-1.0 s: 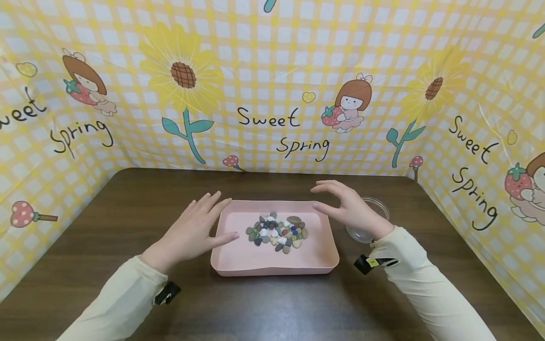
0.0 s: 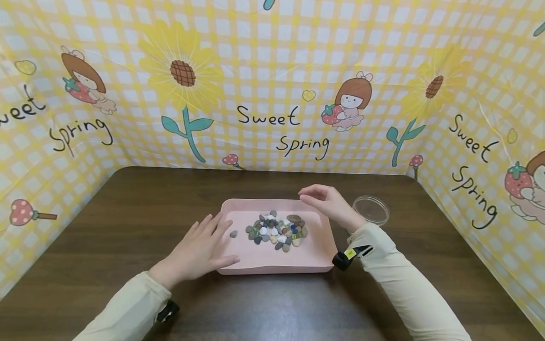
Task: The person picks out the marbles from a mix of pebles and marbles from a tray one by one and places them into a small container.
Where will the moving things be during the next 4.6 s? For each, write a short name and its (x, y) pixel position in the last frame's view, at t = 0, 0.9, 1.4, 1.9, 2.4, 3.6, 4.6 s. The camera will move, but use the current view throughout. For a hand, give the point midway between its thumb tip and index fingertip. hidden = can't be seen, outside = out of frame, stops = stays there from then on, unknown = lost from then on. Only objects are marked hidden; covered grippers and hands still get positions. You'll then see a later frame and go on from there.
blue glass marble: (294, 228) (294, 228) (294, 228) (294, 228) (294, 228) (292, 225) (292, 208)
right hand: (290, 196) (283, 199) (279, 203) (279, 209) (281, 220) (282, 223) (282, 208)

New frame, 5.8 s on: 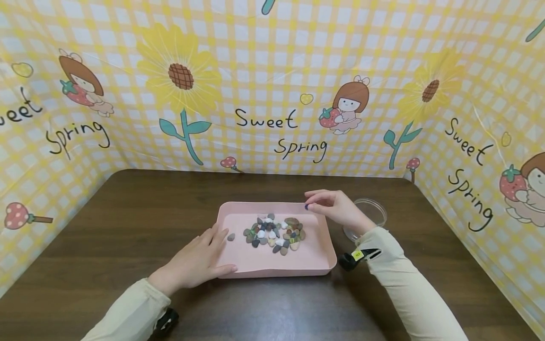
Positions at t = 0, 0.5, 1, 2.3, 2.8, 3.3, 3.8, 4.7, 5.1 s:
blue glass marble: (307, 207) (327, 201) (348, 197) (373, 203) (366, 218) hidden hidden hidden hidden
right hand: (297, 206) (317, 200) (339, 196) (363, 201) (362, 203) (358, 191) (327, 189) (290, 198) (281, 210)

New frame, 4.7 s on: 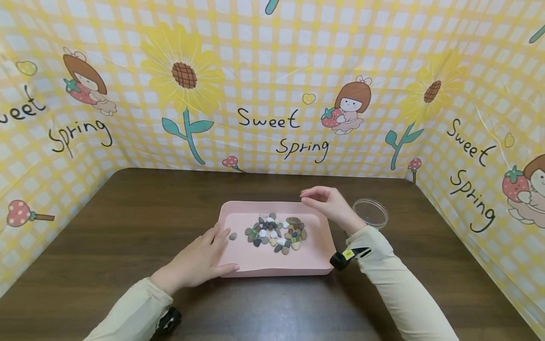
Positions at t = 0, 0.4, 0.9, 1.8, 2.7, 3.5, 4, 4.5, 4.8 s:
yellow-green glass marble: (295, 240) (295, 240) (295, 240) (295, 240) (293, 237) (291, 237) (291, 235) (292, 230) (292, 226)
right hand: (292, 198) (282, 210) (282, 224) (285, 236) (285, 238) (284, 238) (283, 236) (284, 229) (284, 225)

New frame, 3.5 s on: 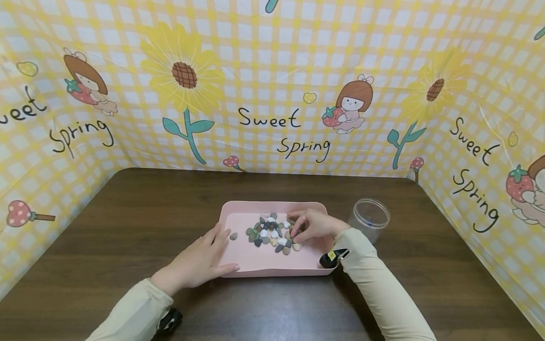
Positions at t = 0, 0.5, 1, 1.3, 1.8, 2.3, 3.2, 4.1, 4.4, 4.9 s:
yellow-green glass marble: (292, 238) (292, 235) (292, 231) (293, 227) (297, 220) (301, 218) (322, 211) (352, 199) (361, 198) (371, 199)
right hand: (285, 238) (284, 236) (285, 229) (285, 226) (287, 221) (293, 217) (313, 212) (343, 200) (352, 199) (361, 198)

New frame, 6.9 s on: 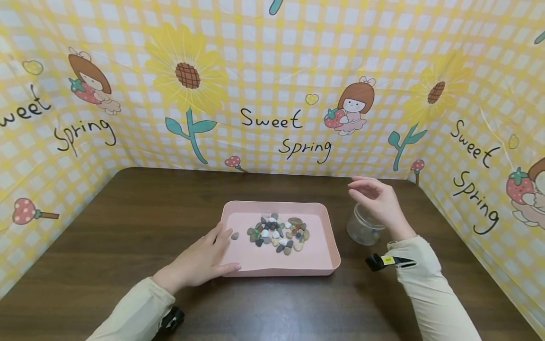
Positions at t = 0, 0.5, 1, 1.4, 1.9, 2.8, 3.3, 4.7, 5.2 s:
dark glass marble: (299, 235) (299, 235) (299, 235) (299, 235) (299, 235) (299, 235) (297, 238) (305, 211) (320, 201)
right hand: (340, 188) (310, 192) (293, 207) (290, 214) (291, 231) (294, 239) (290, 238) (296, 209) (311, 200)

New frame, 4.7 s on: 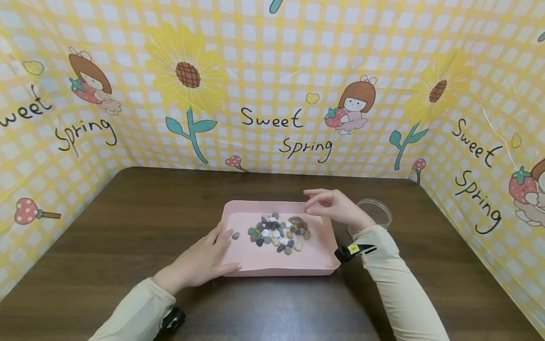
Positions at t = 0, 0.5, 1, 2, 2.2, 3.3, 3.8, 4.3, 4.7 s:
dark glass marble: (306, 210) (321, 200) (345, 192) (376, 200) (376, 203) hidden hidden hidden hidden
right hand: (297, 209) (311, 200) (336, 190) (365, 199) (366, 202) (346, 187) (304, 195) (284, 201) (280, 211)

